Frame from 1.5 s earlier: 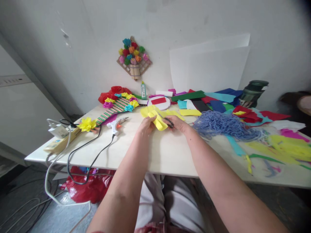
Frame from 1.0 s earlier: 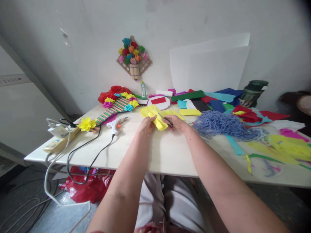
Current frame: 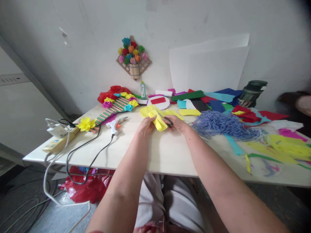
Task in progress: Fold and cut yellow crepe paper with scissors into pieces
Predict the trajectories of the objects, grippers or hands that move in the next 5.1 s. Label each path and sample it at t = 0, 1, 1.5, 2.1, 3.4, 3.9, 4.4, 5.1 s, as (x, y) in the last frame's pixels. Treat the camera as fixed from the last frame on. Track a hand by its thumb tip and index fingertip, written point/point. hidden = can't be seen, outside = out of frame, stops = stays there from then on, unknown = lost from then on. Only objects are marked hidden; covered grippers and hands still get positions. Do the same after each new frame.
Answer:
black-handled scissors: (165, 120) (165, 119) (164, 117) (164, 117) (180, 108) (191, 115) stops
left hand: (157, 116)/(158, 113) (157, 116)/(157, 113) (158, 118)/(160, 114) (159, 118)/(160, 114) (146, 112)/(145, 109) (150, 113)/(149, 111) (156, 114)/(155, 112) (160, 114)/(158, 112)
right hand: (161, 120)/(164, 124) (162, 119)/(164, 122) (164, 118)/(165, 123) (164, 118)/(166, 122) (179, 112)/(180, 112) (189, 117)/(193, 116) (168, 112)/(165, 114) (163, 117)/(166, 120)

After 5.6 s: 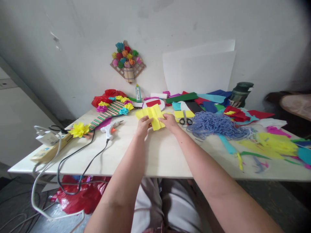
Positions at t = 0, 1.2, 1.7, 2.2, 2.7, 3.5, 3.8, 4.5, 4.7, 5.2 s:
right hand: (159, 119)/(162, 121) (158, 117)/(159, 116) (157, 118)/(157, 116) (158, 118)/(157, 114) (159, 115)/(159, 114) (160, 114)/(158, 115) (161, 114)/(160, 115) (165, 112)/(168, 118) (166, 111)/(168, 116) (168, 111)/(171, 117)

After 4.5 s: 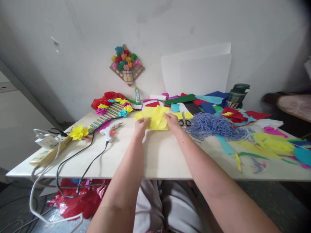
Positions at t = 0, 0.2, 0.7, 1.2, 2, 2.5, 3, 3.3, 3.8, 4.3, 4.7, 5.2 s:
long yellow crepe paper strip: (156, 118) (156, 118) (157, 118) (158, 118) (159, 118) (163, 118) (163, 118) (163, 118) (162, 119) (161, 120) (161, 120) (163, 121)
short yellow crepe paper piece: hidden hidden hidden hidden hidden (139, 111) (138, 117) stops
left hand: (150, 118)/(150, 119) (151, 117)/(150, 120) (150, 117)/(149, 121) (142, 113)/(149, 118) (153, 124)/(154, 117) (137, 120)/(134, 114) (138, 123)/(134, 118) (138, 124)/(137, 119) (152, 117)/(151, 117) (156, 120)/(154, 118) (155, 119)/(154, 117) (158, 120)/(160, 119)
right hand: (164, 114)/(167, 119) (165, 113)/(167, 118) (167, 113)/(170, 119) (168, 112)/(172, 119) (170, 112)/(173, 118) (171, 111)/(174, 117) (171, 111)/(172, 117) (171, 112)/(173, 117) (171, 112)/(172, 117) (163, 116)/(164, 118) (162, 119)/(161, 117) (161, 118)/(161, 116)

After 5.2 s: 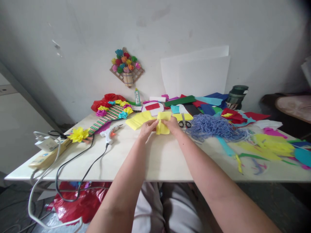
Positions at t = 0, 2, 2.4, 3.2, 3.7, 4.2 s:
long yellow crepe paper strip: (163, 123) (166, 117) (168, 120) (164, 124) (163, 123) (160, 126)
left hand: (158, 121)/(160, 121) (155, 130)/(157, 127) (156, 131)/(158, 129) (155, 132)/(158, 129) (155, 130)/(157, 124) (156, 123)/(156, 119)
right hand: (161, 120)/(161, 118) (177, 112)/(175, 113) (179, 113)/(177, 112) unknown

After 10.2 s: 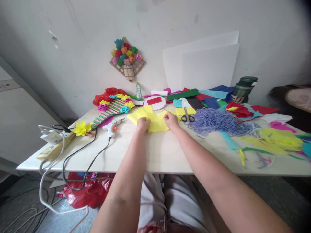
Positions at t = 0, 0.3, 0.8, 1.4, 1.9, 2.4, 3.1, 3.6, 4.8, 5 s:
right hand: (165, 118)/(163, 117) (161, 121)/(159, 116) (162, 122)/(159, 116) (161, 122)/(159, 118) (160, 123)/(159, 119) (158, 124)/(160, 120) (151, 125)/(151, 119) (150, 129)/(152, 122) (168, 120)/(169, 117) (173, 117)/(175, 116)

